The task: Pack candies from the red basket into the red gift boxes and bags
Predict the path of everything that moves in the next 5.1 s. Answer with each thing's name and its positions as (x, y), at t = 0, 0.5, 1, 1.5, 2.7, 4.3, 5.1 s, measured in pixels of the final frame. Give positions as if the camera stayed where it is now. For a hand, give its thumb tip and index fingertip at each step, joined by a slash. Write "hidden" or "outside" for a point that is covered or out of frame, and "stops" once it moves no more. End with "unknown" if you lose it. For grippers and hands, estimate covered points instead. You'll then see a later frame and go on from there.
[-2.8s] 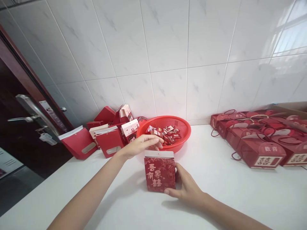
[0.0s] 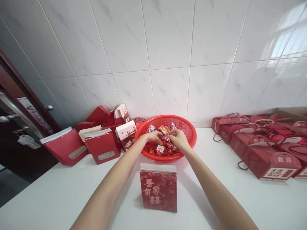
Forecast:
handful of red wrapped candies: (167, 137) (171, 131) (172, 130) (173, 130) (174, 130) (176, 132) (178, 132)
left hand: (161, 145)/(165, 139) (163, 133)/(166, 130) (164, 137)/(167, 136) (164, 148)/(170, 140) (154, 136)/(156, 137) (167, 139)/(171, 135) (170, 154)/(175, 150)
right hand: (169, 137)/(169, 135) (172, 131)/(172, 128) (171, 132)/(172, 128) (172, 131)/(173, 128) (172, 127)/(174, 127) (177, 129)/(177, 127) (177, 129)/(180, 128)

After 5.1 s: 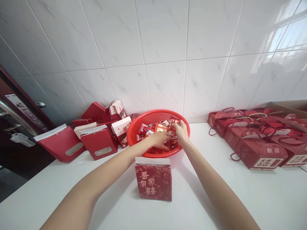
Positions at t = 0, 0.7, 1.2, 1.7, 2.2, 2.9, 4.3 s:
left hand: (167, 148)/(171, 145) (162, 129)/(168, 129) (172, 149)/(178, 147) (168, 134)/(167, 135) (163, 127)/(166, 121) (161, 132)/(164, 132) unknown

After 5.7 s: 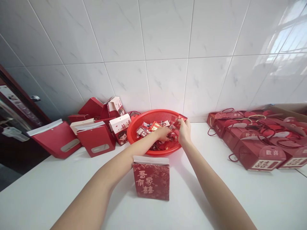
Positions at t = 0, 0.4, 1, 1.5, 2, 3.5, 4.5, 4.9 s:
handful of red wrapped candies: (177, 124) (178, 123) (174, 122) (172, 119) (174, 119) (177, 121) (165, 130) (164, 146)
left hand: (168, 140)/(171, 136) (167, 133)/(167, 136) (168, 120)/(165, 124) (170, 118)/(170, 122) (168, 117)/(167, 121) unknown
right hand: (178, 120)/(182, 121) (178, 120)/(181, 121) (176, 120)/(177, 120) (172, 120)/(172, 119) (175, 118)/(177, 118) (177, 118)/(180, 118) (163, 128)/(165, 124) (163, 157)/(161, 153)

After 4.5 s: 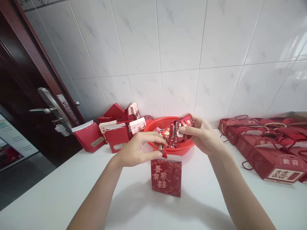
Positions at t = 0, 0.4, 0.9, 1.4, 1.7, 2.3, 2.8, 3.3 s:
red floral gift box with gold characters: (166, 176) (167, 175) (168, 174) (171, 172) (174, 170) stops
handful of red wrapped candies: (180, 129) (178, 144) (179, 144) (180, 141) (181, 141) (176, 140) hidden hidden
left hand: (163, 151)/(168, 146) (164, 153)/(170, 150) (164, 155)/(171, 156) (162, 150)/(168, 154) (168, 158)/(176, 151) (171, 161)/(174, 149) (171, 159)/(176, 147) (165, 155)/(166, 139)
right hand: (179, 128)/(180, 125) (177, 152)/(175, 149) (176, 150)/(176, 148) (178, 147)/(177, 145) (178, 143)/(182, 142) (174, 147)/(177, 146) (171, 147)/(169, 147) (177, 154)/(172, 142)

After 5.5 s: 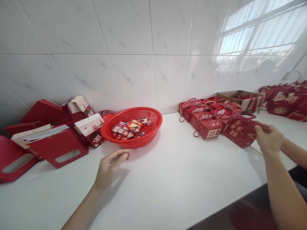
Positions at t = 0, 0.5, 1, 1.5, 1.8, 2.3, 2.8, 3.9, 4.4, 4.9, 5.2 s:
plain red gift box with oval window: (59, 146) (59, 146) (60, 148) (77, 153) (117, 162) (133, 164) stops
left hand: (128, 154)/(128, 153) (116, 151)/(120, 149) (35, 137)/(30, 130) (61, 135)/(62, 135) (109, 139)/(110, 140) (121, 132)/(127, 134) (127, 145)/(133, 130) (137, 121)/(139, 116) (137, 124)/(140, 115) (139, 121)/(141, 120) (142, 116)/(144, 115)

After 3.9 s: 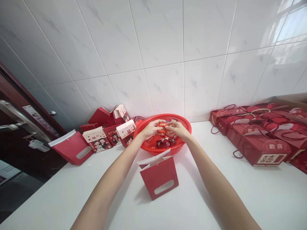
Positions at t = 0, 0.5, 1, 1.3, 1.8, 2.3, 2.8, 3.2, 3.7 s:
small bunch of red wrapped candies: (166, 125) (165, 127) (166, 126) (168, 125) (170, 123) (174, 124) stops
left hand: (165, 129)/(166, 123) (164, 132)/(167, 123) (167, 129)/(168, 127) (169, 125)/(172, 123) (171, 120)/(170, 121) (161, 138)/(160, 135) (164, 143)/(160, 140) (167, 131)/(159, 134) (163, 135)/(161, 138)
right hand: (164, 127)/(166, 126) (166, 131)/(166, 127) (165, 131)/(167, 128) (165, 126)/(168, 126) (170, 119)/(171, 120) (172, 117)/(173, 119) stops

